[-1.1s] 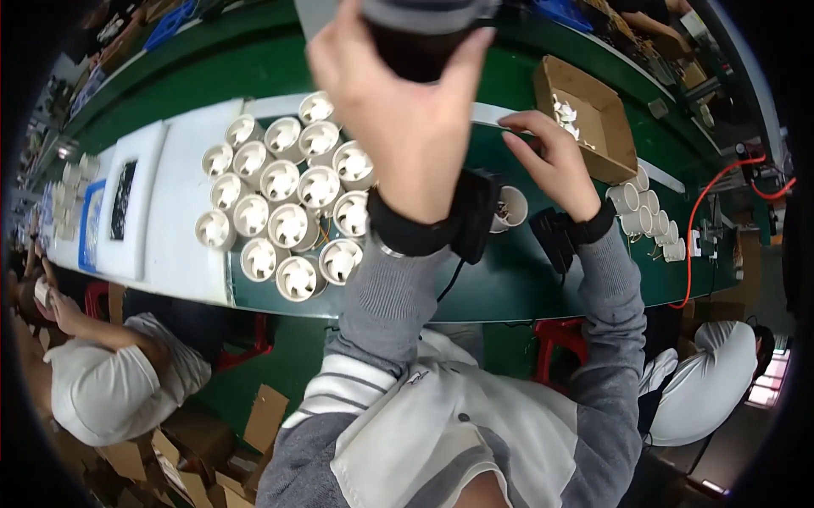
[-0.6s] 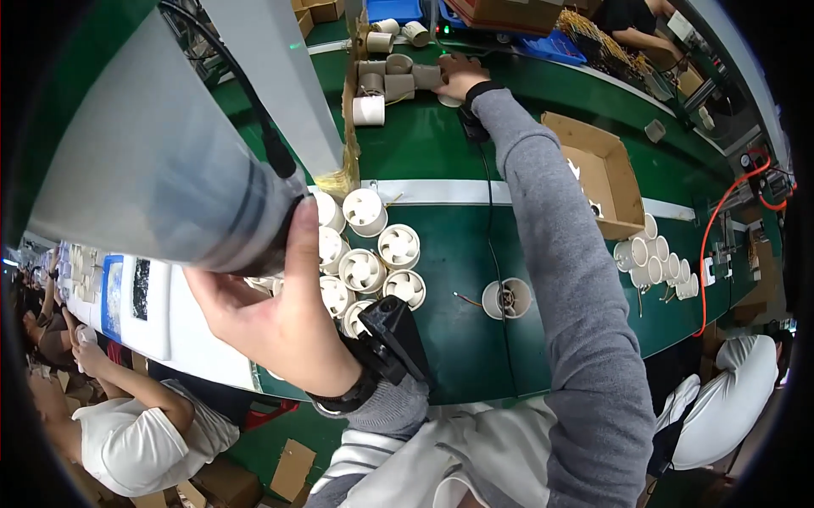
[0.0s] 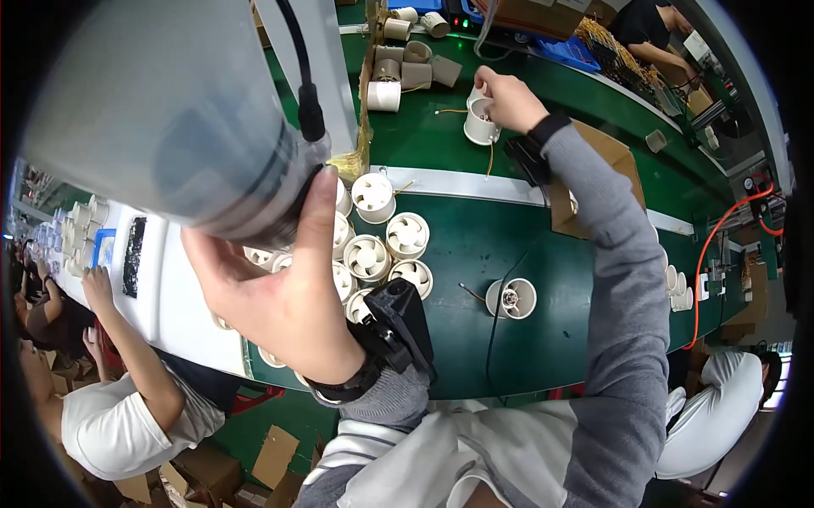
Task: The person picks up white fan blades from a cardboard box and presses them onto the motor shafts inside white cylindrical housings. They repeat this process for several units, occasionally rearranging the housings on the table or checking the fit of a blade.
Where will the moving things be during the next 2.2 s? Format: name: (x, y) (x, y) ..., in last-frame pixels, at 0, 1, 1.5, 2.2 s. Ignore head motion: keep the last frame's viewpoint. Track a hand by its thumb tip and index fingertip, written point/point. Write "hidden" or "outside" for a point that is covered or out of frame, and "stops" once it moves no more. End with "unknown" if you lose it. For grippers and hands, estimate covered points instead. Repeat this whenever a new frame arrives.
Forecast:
translucent drinking bottle: (172, 127) (174, 142) (173, 145) (180, 156)
white cylindrical motor housing: (482, 123) (498, 264) stops
white cylindrical motor housing: (477, 97) (465, 233) stops
white cylindrical motor housing: (445, 71) (457, 71) (520, 232) (484, 223)
left hand: (307, 168)/(239, 165) (314, 180)/(219, 173) (288, 178)/(218, 172) (306, 179)/(220, 174)
right hand: (486, 106)/(482, 86) (460, 78)/(466, 68) (529, 239)/(521, 229) (409, 110)/(393, 80)

